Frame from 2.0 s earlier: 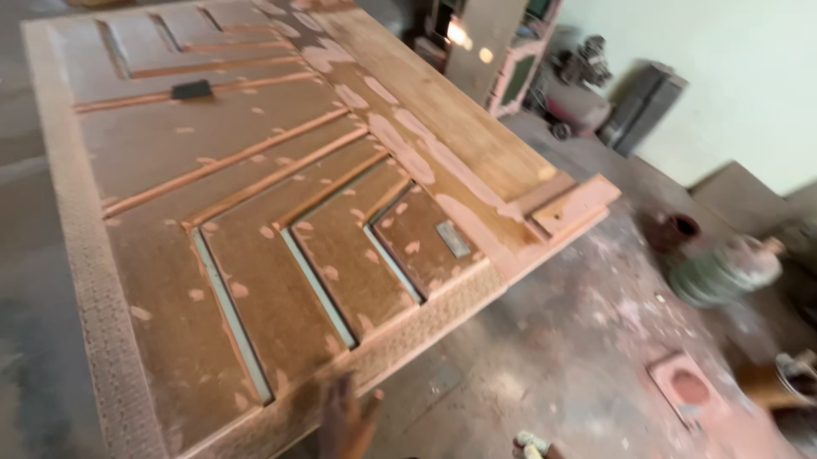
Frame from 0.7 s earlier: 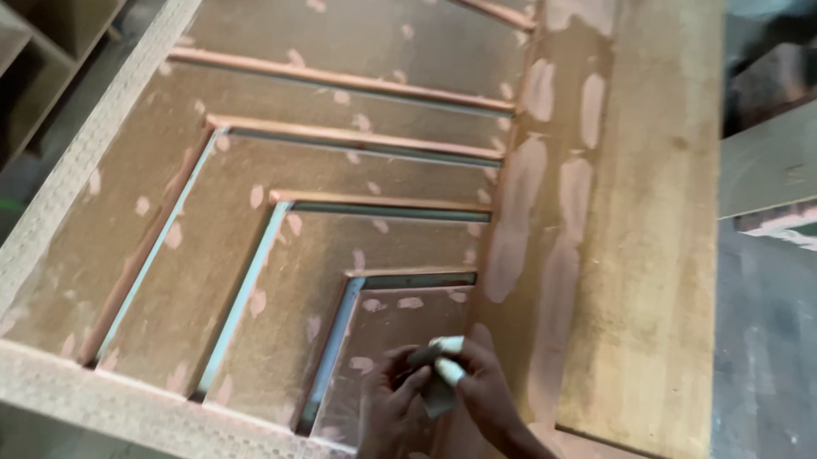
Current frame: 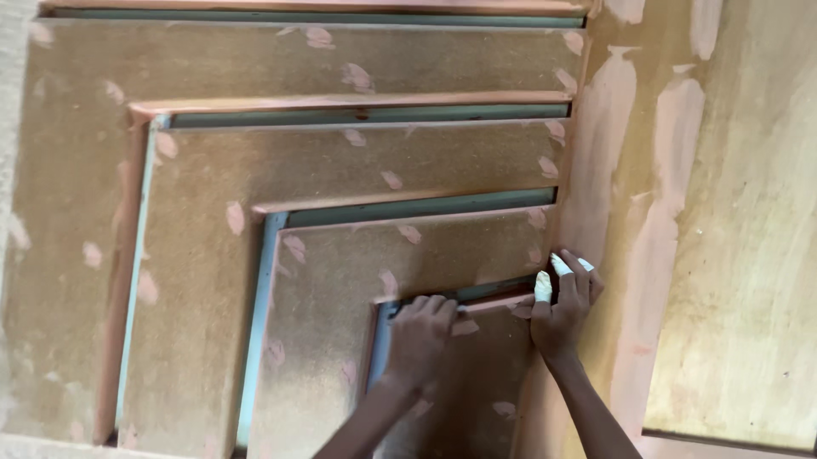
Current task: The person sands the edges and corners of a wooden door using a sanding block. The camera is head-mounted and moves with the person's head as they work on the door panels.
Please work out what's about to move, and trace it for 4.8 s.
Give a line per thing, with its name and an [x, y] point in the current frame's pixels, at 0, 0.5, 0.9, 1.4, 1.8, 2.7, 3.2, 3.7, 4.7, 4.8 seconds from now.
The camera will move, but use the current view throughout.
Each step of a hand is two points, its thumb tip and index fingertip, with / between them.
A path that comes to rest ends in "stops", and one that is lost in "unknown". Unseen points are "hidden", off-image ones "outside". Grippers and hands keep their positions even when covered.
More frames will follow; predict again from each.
small grey sandpaper piece: [428, 307] [477, 218] [511, 189] [501, 177] [415, 183] [410, 231] [412, 208] [400, 232] [363, 231] [364, 232]
left hand: [454, 321]/[450, 319] [487, 319]/[486, 310] [515, 309]/[510, 299] [506, 316]/[514, 292] [438, 306]/[439, 289] [373, 353]/[359, 333] [382, 360]/[369, 337] [370, 360]/[356, 339] [363, 383]/[343, 361] [358, 387]/[339, 367]
right hand: [544, 280]/[551, 264] [548, 276]/[554, 254] [557, 273]/[562, 251] [565, 271]/[572, 248] [492, 319]/[480, 291] [485, 320]/[471, 294] [449, 337]/[441, 305] [470, 329]/[462, 299] [444, 321]/[435, 297] [442, 328]/[432, 297]

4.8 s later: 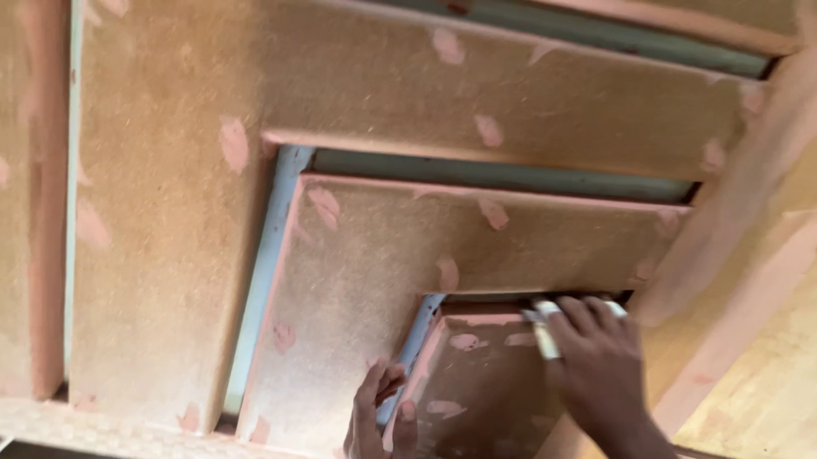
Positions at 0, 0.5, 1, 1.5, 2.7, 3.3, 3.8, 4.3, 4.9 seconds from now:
small grey sandpaper piece: [559, 314] [480, 307] [480, 308] [528, 308] [541, 328] [608, 319] [604, 319] [612, 310] [621, 305]
left hand: [403, 396]/[377, 359] [420, 391]/[395, 354] [419, 395]/[394, 357] [412, 397]/[390, 360] [529, 344]/[548, 319] [621, 340]/[622, 305] [656, 330]/[650, 303] [655, 328]/[651, 294] [663, 321]/[655, 291]
right hand: [523, 344]/[515, 301] [473, 344]/[479, 313] [499, 342]/[488, 307] [517, 332]/[508, 303] [741, 323]/[756, 302] [701, 289]/[737, 274] [703, 289]/[737, 274] [732, 293]/[745, 273] [740, 292]/[749, 270]

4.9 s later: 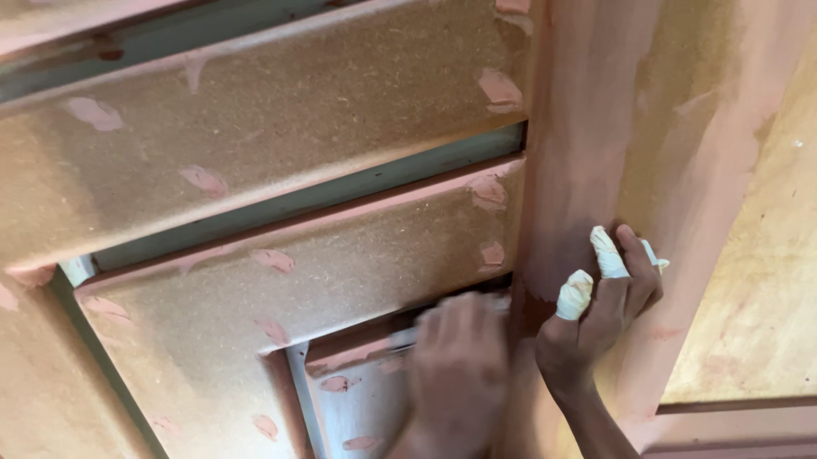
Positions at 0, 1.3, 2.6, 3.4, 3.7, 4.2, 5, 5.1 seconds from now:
small grey sandpaper piece: [443, 324] [417, 328] [415, 351] [441, 345] [352, 366] [350, 357] [317, 369] [412, 348]
left hand: [494, 331]/[486, 293] [487, 321]/[480, 286] [484, 345]/[483, 309] [482, 354]/[481, 308] [427, 366]/[427, 322] [363, 378]/[366, 347] [355, 390]/[356, 345] [404, 385]/[400, 339]
right hand: [578, 273]/[595, 236] [579, 271]/[593, 231] [562, 281]/[592, 245] [560, 278]/[589, 246] [555, 275]/[587, 241] [548, 275]/[580, 244] [540, 271]/[570, 245] [540, 276]/[570, 248]

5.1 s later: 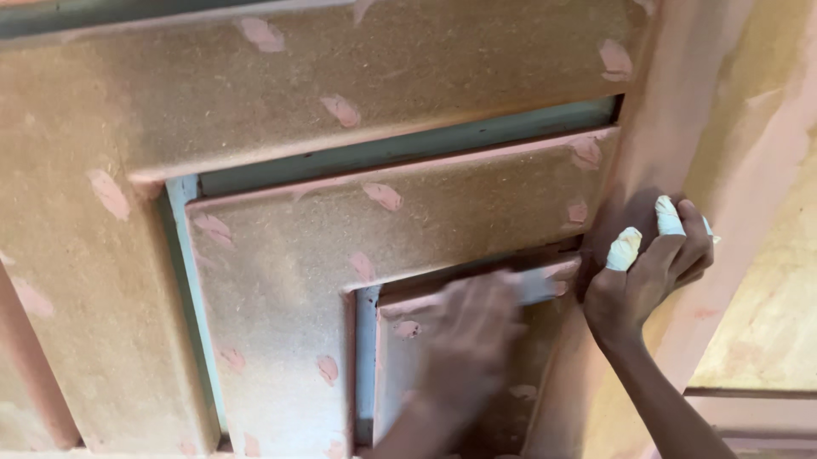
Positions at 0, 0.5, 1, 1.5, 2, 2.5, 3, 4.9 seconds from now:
small grey sandpaper piece: [508, 289] [515, 290] [478, 295] [423, 312] [465, 302] [515, 307] [392, 329] hidden
left hand: [497, 324]/[498, 280] [469, 343]/[473, 293] [445, 340]/[466, 290] [360, 358]/[361, 315] [320, 333]/[304, 295] [318, 336]/[302, 293] [326, 334]/[312, 289] [390, 240]/[368, 185]
right hand: [631, 235]/[661, 211] [631, 233]/[661, 208] [634, 235]/[655, 206] [426, 360]/[422, 308] [418, 340]/[432, 301] [433, 333]/[451, 286] [377, 372]/[383, 322] [565, 296]/[553, 252]

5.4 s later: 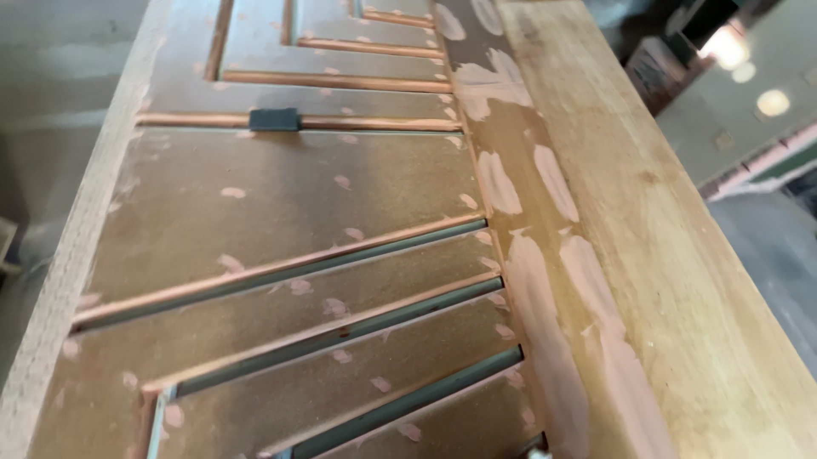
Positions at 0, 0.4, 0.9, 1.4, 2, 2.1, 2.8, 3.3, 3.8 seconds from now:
right hand: outside/[509, 445] outside/[507, 445] outside outside outside outside outside outside outside

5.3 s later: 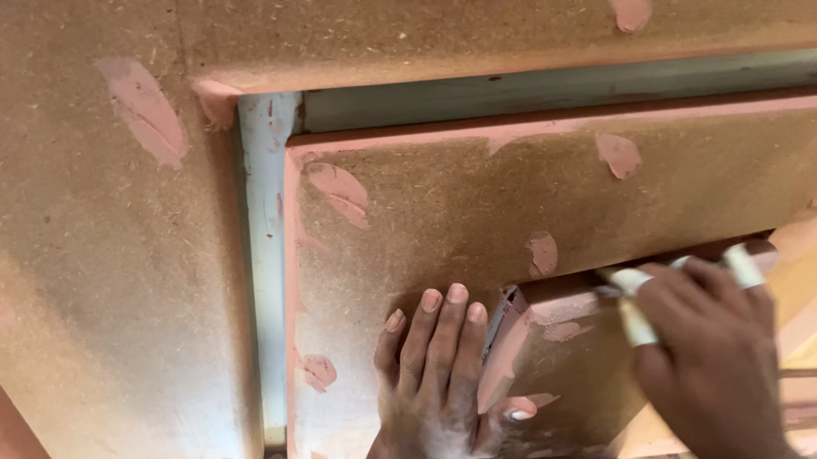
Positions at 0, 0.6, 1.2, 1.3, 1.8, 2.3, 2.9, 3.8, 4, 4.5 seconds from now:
small grey sandpaper piece: [645, 283] [619, 294] [676, 414] [726, 430] [656, 287] [777, 265] [764, 269] [741, 281] [774, 275] [650, 311]
left hand: [523, 410]/[472, 311] [530, 393]/[478, 302] [675, 354]/[663, 321] [724, 364]/[726, 344] [759, 297]/[748, 254] outside [812, 277]/outside [790, 288]/outside [796, 292]/outside [656, 337]/[708, 295]
right hand: [625, 331]/[599, 275] [617, 349]/[602, 296] [705, 324]/[704, 288] [701, 313]/[715, 278] outside outside outside outside outside outside

